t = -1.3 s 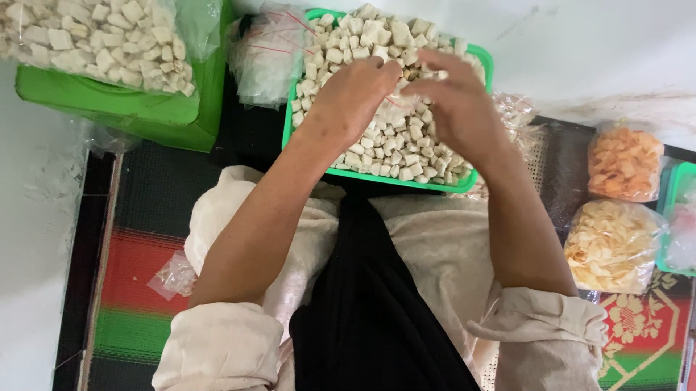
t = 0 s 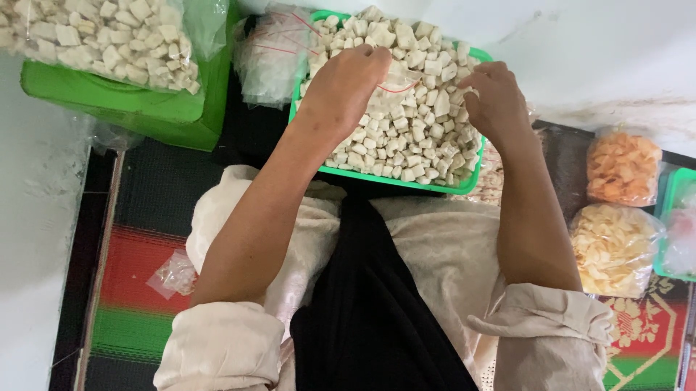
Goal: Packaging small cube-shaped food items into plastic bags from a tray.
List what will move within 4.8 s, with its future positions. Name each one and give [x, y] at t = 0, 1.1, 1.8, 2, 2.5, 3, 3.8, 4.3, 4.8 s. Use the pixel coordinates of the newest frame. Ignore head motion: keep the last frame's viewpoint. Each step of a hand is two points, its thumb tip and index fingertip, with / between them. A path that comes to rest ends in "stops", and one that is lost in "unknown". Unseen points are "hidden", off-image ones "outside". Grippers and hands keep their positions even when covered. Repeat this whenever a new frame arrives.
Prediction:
small clear zip bag with red seal, containing food cubes: [393, 96] [395, 94] [402, 110] [401, 110] [398, 114] [404, 116] [412, 122] [418, 133] [499, 124]
left hand: [335, 95]/[368, 82] [347, 87]/[372, 86] [373, 98]/[393, 92] [381, 95]/[397, 88] [378, 102]/[396, 101] [388, 98]/[398, 101] [410, 93]/[408, 101] [420, 114]/[417, 116] [439, 105]/[431, 103]
right hand: [473, 97]/[462, 89] [464, 79]/[463, 78] [412, 92]/[409, 88] [410, 93]/[405, 88] [396, 116]/[395, 112] [416, 103]/[417, 102] [420, 100]/[435, 73] [425, 116]/[428, 112] [531, 107]/[533, 105]

